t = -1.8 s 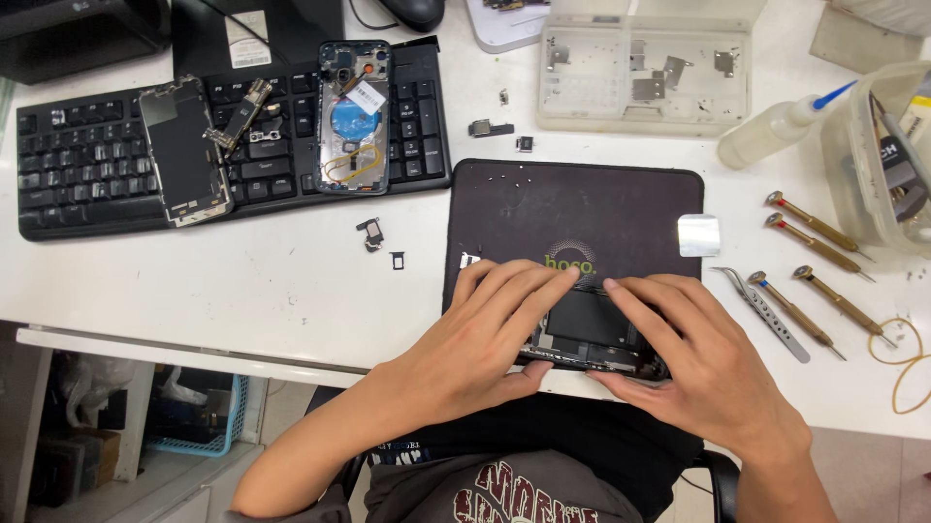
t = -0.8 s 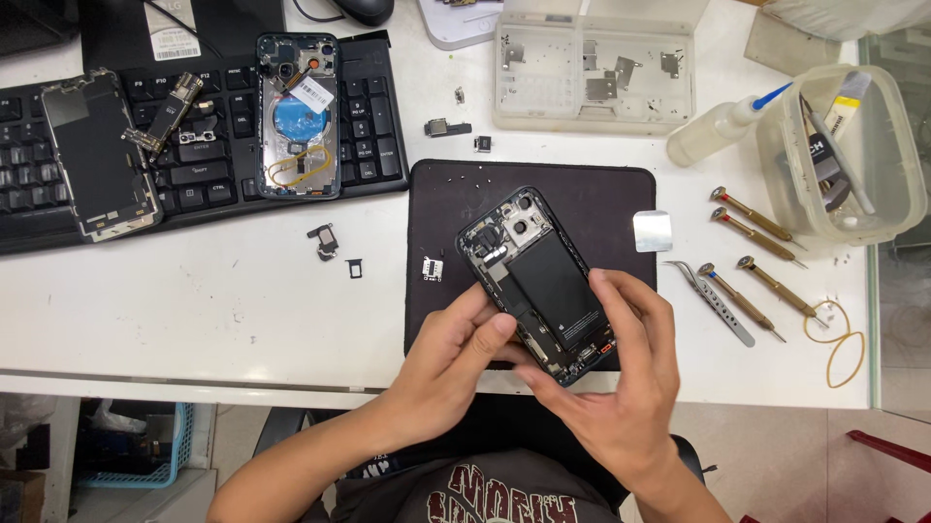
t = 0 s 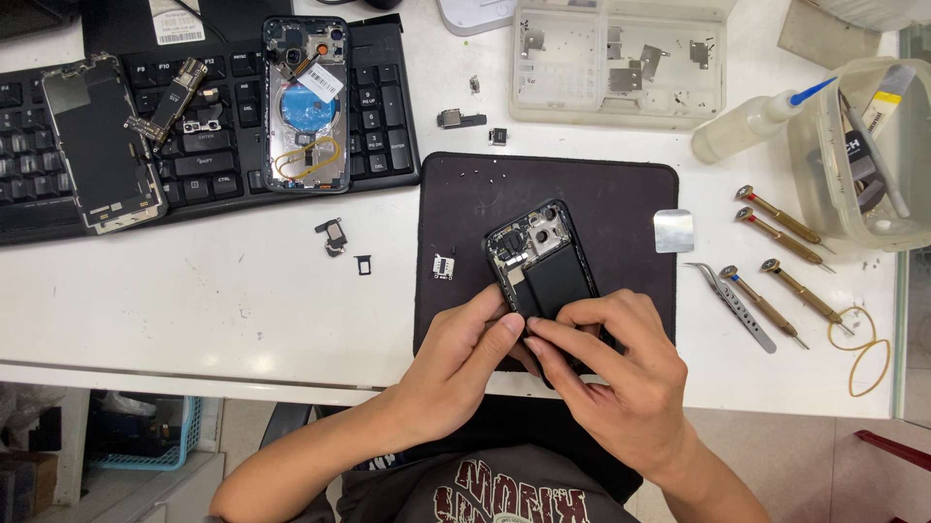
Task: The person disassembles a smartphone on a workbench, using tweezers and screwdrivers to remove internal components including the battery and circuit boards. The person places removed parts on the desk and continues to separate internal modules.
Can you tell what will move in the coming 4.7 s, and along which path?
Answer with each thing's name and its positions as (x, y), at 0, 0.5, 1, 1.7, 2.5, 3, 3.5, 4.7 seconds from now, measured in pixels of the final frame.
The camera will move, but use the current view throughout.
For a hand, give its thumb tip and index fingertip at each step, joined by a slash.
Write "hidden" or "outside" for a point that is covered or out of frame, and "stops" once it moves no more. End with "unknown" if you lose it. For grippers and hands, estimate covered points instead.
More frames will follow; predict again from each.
opened smartphone with black battery: (550, 285) (542, 276) (542, 278) (574, 280) stops
left hand: (517, 316)/(536, 320) (515, 316)/(524, 317) (516, 317)/(521, 318) (541, 283)/(555, 258) (534, 278)/(554, 252) (522, 272)/(550, 253) (523, 274)/(548, 254) (536, 280)/(551, 256)
right hand: (535, 339)/(539, 317) (536, 330)/(547, 328) (543, 344)/(553, 336) (558, 328)/(544, 299) (552, 317)/(541, 292) (543, 318)/(529, 288) (543, 315)/(531, 286) (551, 326)/(538, 293)

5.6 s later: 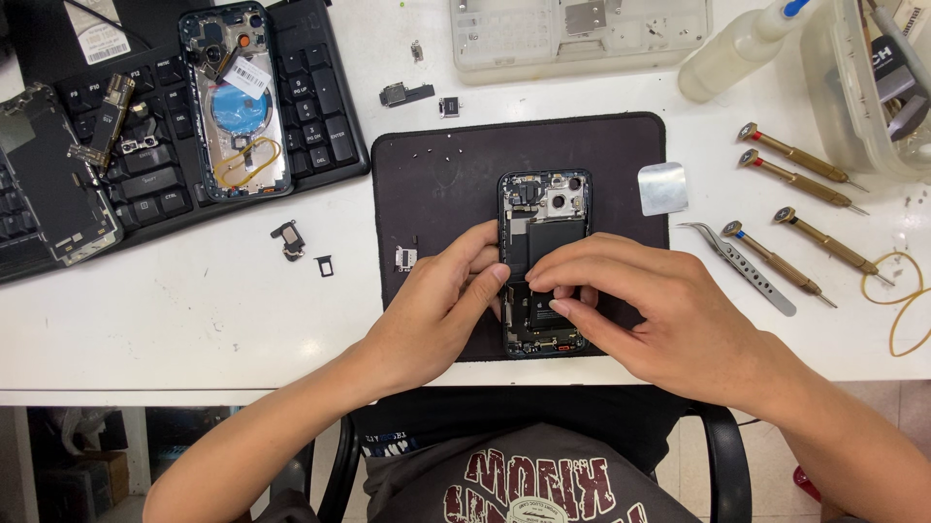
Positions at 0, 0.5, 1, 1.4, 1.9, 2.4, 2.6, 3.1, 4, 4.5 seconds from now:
opened smartphone with black battery: (545, 264) (547, 265) (546, 265) (546, 265) (544, 265) (545, 266) (546, 265) (548, 268) (546, 313) (545, 343)
curved metal tweezers: (743, 267) (743, 267) (743, 267) (743, 267) (743, 267) (743, 267) (743, 267) (743, 267) (771, 286) (799, 327)
left hand: (507, 268)/(525, 231) (508, 272)/(527, 234) (509, 274)/(527, 237) (510, 281)/(529, 235) (512, 283)/(531, 237) (515, 287)/(533, 232) (514, 288)/(532, 231) (512, 289)/(534, 222) (535, 360)/(486, 278) (561, 462)/(496, 361)
right hand: (563, 307)/(539, 280) (543, 295)/(538, 275) (531, 306)/(528, 277) (534, 324)/(536, 301) (528, 332)/(521, 299) (530, 331)/(524, 305) (532, 330)/(525, 309) (556, 327)/(546, 293) (769, 291)/(792, 271) (795, 328)/(832, 325)

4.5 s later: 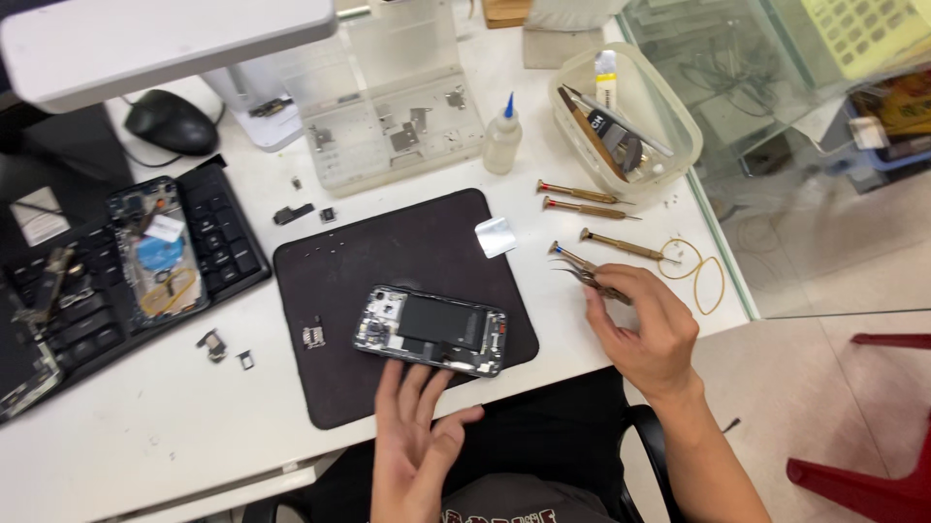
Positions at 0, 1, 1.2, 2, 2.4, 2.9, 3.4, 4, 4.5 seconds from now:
opened smartphone with black battery: (431, 330) (482, 332) (481, 316) (463, 295) (464, 294) (465, 294) (465, 295) stops
curved metal tweezers: (598, 285) (592, 321) (597, 318) (537, 294) (535, 286) (527, 267) (526, 260) (534, 255) (601, 263)
left hand: (447, 419)/(397, 353) (463, 380)/(465, 271) (470, 365)/(468, 261) (447, 297)/(470, 257) (442, 294)/(474, 262) (440, 293)/(473, 261) (438, 294)/(473, 261) (441, 296)/(471, 264) (429, 312)/(475, 241)
right hand: (592, 284)/(604, 274) (586, 324)/(585, 298) (587, 319)/(586, 292) (538, 314)/(531, 286) (531, 306)/(529, 277) (526, 293)/(526, 267) (528, 286)/(527, 258) (549, 294)/(535, 263) (614, 295)/(616, 270)

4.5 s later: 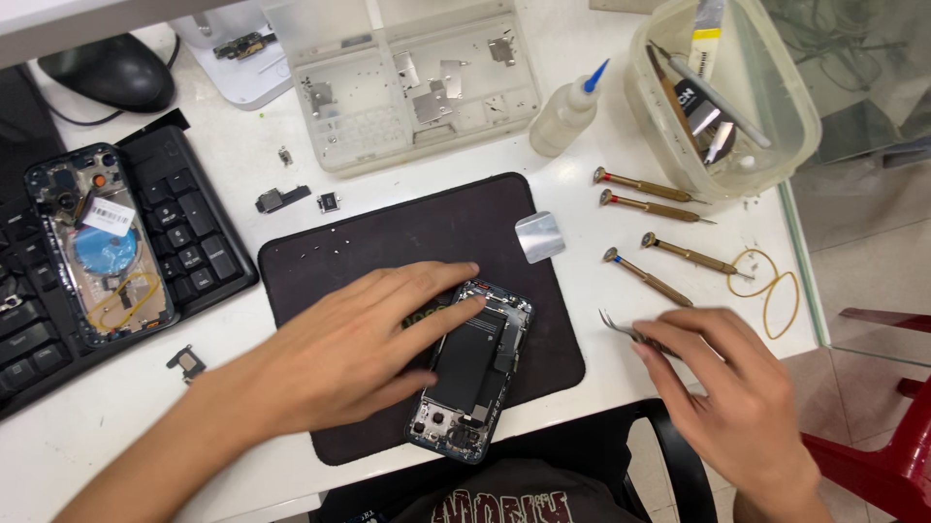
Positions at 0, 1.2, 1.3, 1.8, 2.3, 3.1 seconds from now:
opened smartphone with black battery: (470, 372) (470, 372) (470, 372) (476, 375) (483, 339) (479, 339)
curved metal tweezers: (643, 338) (605, 342) stops
brass screwdriver with black collar: (695, 257) (638, 332) (641, 329) (681, 311) (561, 364) (488, 360)
left hand: (425, 389)/(476, 303) (411, 388)/(444, 291) (411, 386)/(485, 284) (472, 338)/(492, 320) (452, 401)/(420, 296) (412, 413)/(401, 305)
right hand: (644, 346)/(647, 319) (636, 343)/(650, 328) (631, 342)/(647, 313) (676, 327)/(686, 322) (564, 380)/(576, 365) (474, 368)/(461, 355)

